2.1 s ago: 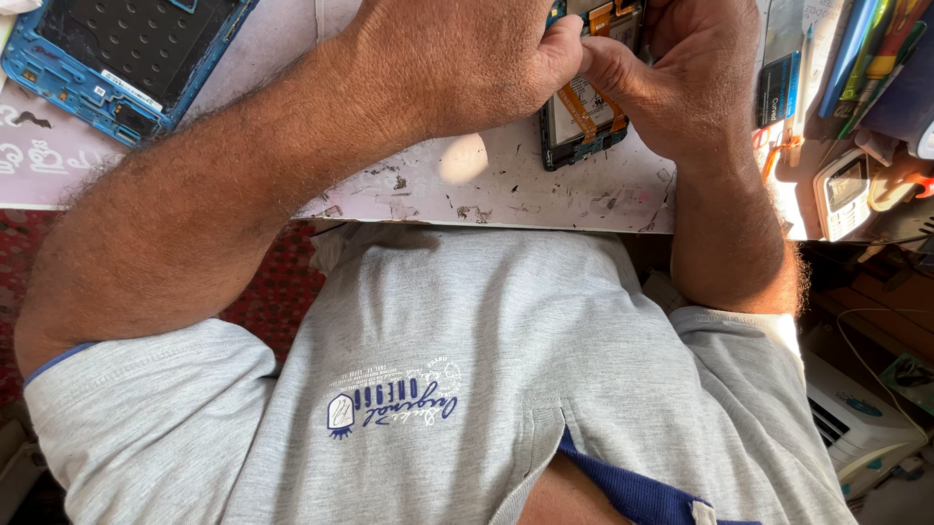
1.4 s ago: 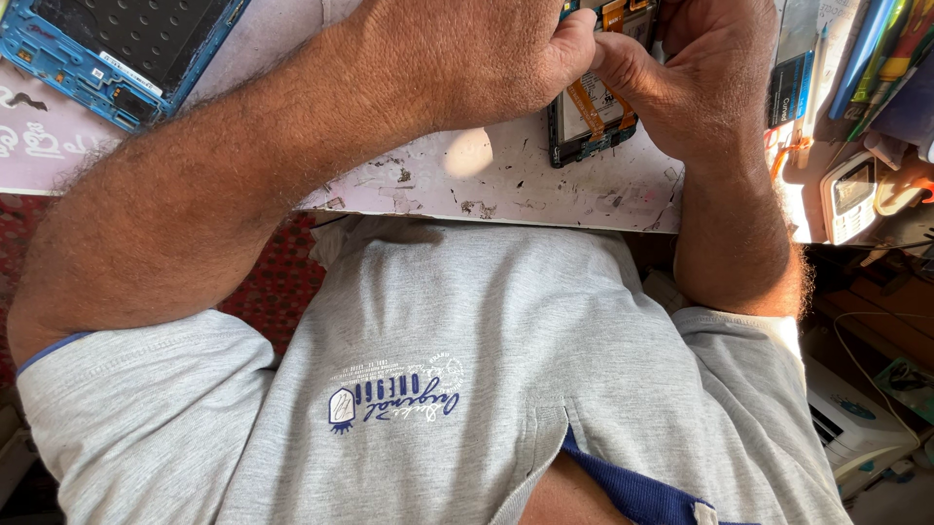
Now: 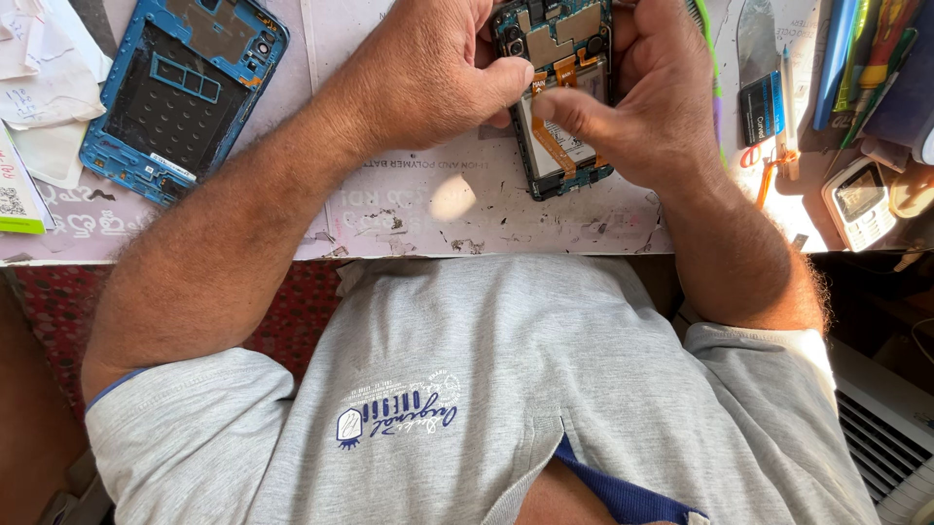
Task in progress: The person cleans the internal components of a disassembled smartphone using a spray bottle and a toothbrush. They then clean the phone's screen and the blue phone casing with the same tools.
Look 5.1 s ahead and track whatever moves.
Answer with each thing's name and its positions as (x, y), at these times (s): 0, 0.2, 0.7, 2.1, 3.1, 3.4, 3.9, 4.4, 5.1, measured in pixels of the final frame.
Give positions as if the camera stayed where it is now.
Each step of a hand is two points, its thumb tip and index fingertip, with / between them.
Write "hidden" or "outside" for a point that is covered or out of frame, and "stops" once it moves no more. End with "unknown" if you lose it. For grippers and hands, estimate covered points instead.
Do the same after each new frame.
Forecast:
disassembled smartphone with orange flex cables: (559, 88) (558, 88) (565, 98) (565, 101) (563, 102) (566, 100) (565, 103) stops
left hand: (523, 63)/(535, 38) (514, 78)/(540, 33) (521, 84)/(558, 4) (532, 88)/(544, 41) (535, 96)/(559, 18) (538, 94)/(560, 14) (531, 76)/(551, 45) (528, 82)/(549, 51) (517, 94)/(552, 39)
right hand: (543, 104)/(584, 10) (532, 119)/(579, 14) (546, 116)/(587, 12) (550, 125)/(593, 13) (557, 107)/(593, 19) (561, 103)/(589, 17) (550, 109)/(581, 13) (549, 120)/(578, 0) (551, 120)/(577, 13)

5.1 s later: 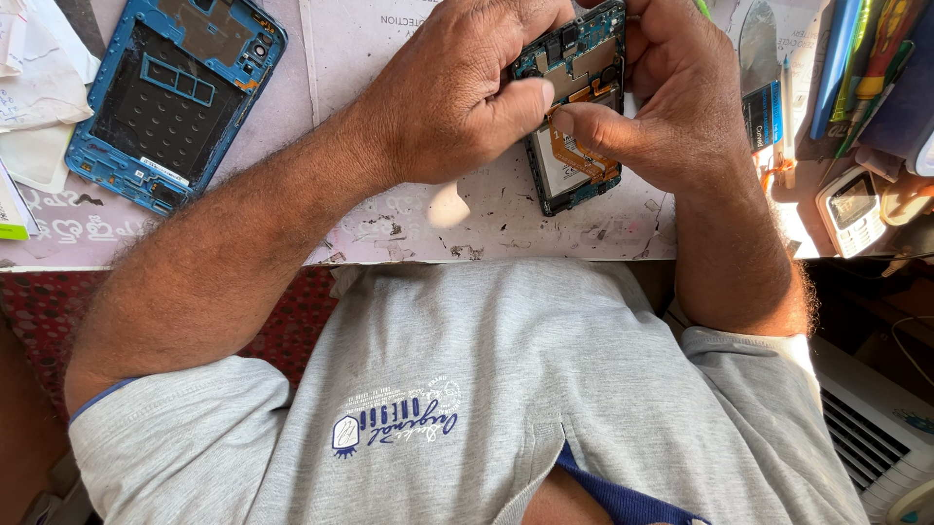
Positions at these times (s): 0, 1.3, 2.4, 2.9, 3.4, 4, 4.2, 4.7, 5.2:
disassembled smartphone with orange flex cables: (574, 106) (555, 87) (571, 88) stops
left hand: (521, 91)/(558, 33) (533, 59)/(541, 6) (533, 78)/(557, 22) (534, 68)/(541, 47) (550, 75)/(564, 25) (546, 84)/(573, 19) stops
right hand: (556, 118)/(585, 5) (547, 61)/outside (565, 90)/outside (571, 75)/(587, 10) (574, 79)/(586, 8) (584, 82)/(588, 6) (586, 87)/(598, 10) stops

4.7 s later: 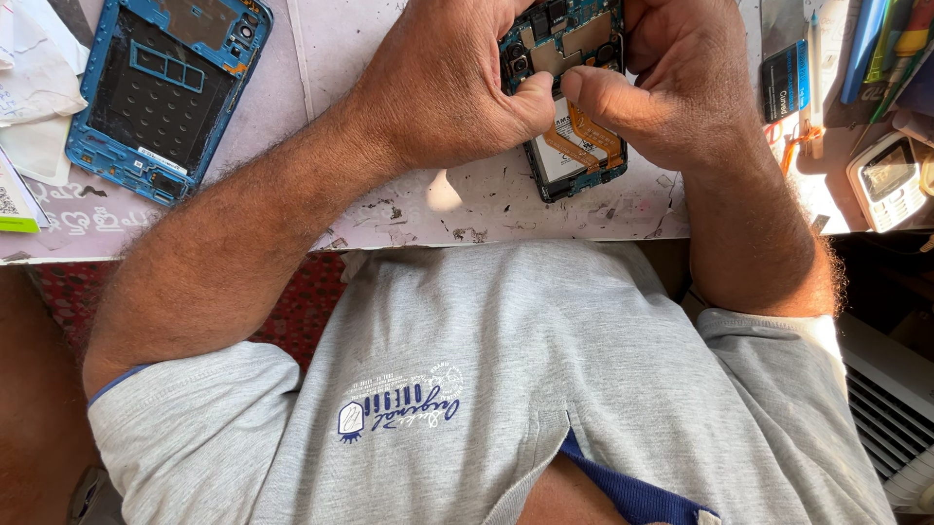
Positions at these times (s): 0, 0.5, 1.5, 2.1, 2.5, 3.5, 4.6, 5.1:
left hand: (535, 89)/(560, 22) (534, 89)/(560, 25) (526, 90)/(564, 14) (532, 83)/outside (512, 76)/(570, 6) (538, 85)/(563, 6) (551, 94)/outside (539, 94)/(572, 10)
right hand: (580, 89)/(592, 17) (575, 93)/(584, 18) (566, 91)/(583, 11) (566, 86)/(583, 1) (568, 89)/outside (570, 92)/outside (566, 105)/(580, 3) (567, 102)/outside

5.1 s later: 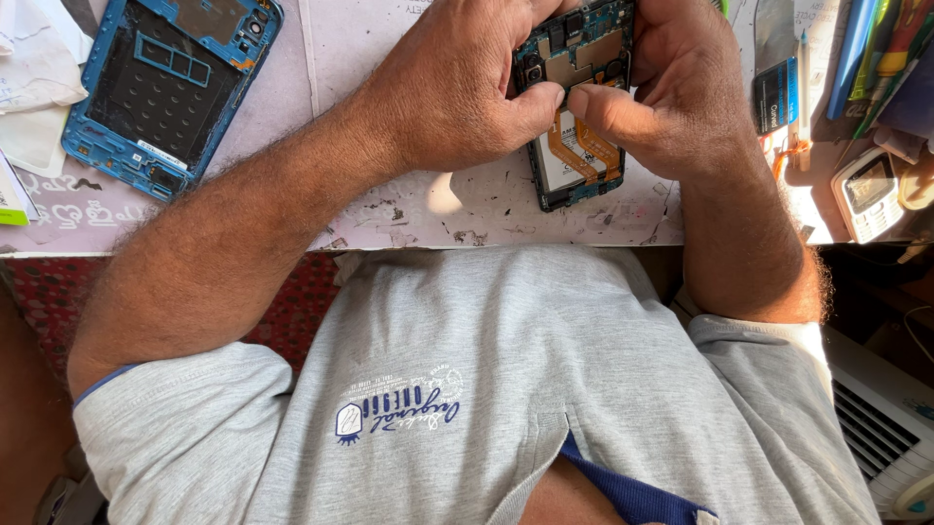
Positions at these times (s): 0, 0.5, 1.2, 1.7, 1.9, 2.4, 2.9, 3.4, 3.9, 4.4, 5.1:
disassembled smartphone with orange flex cables: (575, 101) (571, 101) (571, 103) (571, 90) (572, 83) (549, 65) (550, 67) (553, 70) (553, 68) (556, 69) (575, 86)
left hand: (546, 94)/(582, 10) (541, 92)/(578, 23) (541, 96)/(577, 26) (549, 82)/(547, 45) (553, 71)/(540, 50) (525, 42)/outside (515, 41)/(524, 8) (499, 47)/(522, 6) (500, 49)/(525, 6) (514, 54)/(529, 9) (540, 51)/(549, 7)
right hand: (576, 103)/outside (573, 102)/(589, 1) (576, 105)/(588, 2) (579, 98)/(605, 1) (590, 76)/outside (594, 120)/(622, 99) (532, 112)/(565, 75) (542, 113)/(580, 74) (541, 114)/(578, 68) (543, 115)/(579, 69) (588, 42)/outside

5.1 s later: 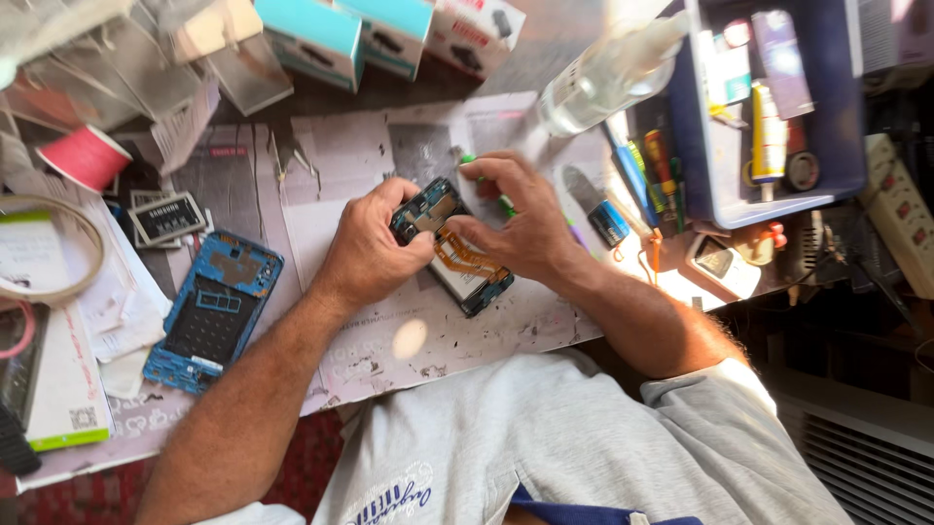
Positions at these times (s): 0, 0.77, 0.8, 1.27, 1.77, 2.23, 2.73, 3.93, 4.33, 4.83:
disassembled smartphone with orange flex cables: (452, 248) (454, 248) (455, 251) (458, 251) (459, 255) (460, 239) (461, 226) (456, 270) stops
left hand: (426, 237)/(424, 216) (430, 237)/(428, 216) (431, 240)/(428, 218) (434, 244)/(431, 229) (422, 235)/(424, 245) (427, 214)/(427, 225) unknown
right hand: (451, 225)/(466, 169) (442, 222)/(439, 164) (441, 224)/(439, 167) (457, 231)/(461, 222) (466, 232)/(472, 239) (463, 260)/(460, 225) (485, 258)/(479, 215) (495, 250)/(493, 233) (488, 248)/(491, 236) (486, 249)/(491, 236)

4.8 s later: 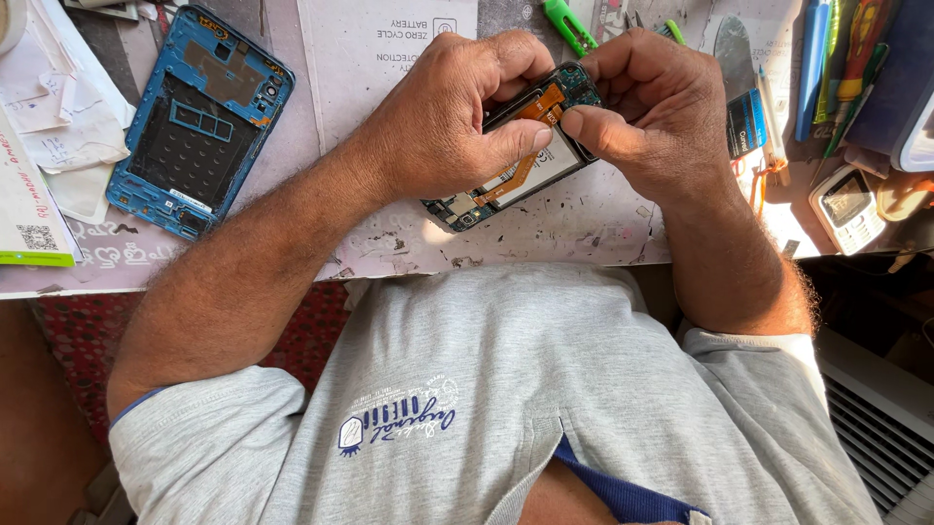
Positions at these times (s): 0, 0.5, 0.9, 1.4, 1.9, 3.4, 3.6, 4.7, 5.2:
disassembled smartphone with orange flex cables: (514, 147) (513, 150) (510, 150) (505, 151) (507, 153) (518, 143) (516, 145) (592, 21) (596, 3)
left hand: (544, 133)/(546, 96) (543, 129)/(543, 99) (547, 122)/(538, 102) (538, 104)/(532, 103) (538, 108)/(528, 110) (516, 114)/(540, 88) (518, 116)/(537, 96) (542, 13)/outside outside
right hand: (572, 116)/(583, 94) (569, 117)/(582, 93) (562, 114)/(579, 99) (559, 118)/(575, 100) (556, 118)/(577, 104) (570, 115)/(579, 76) (558, 105)/(582, 81) outside (676, 10)/outside

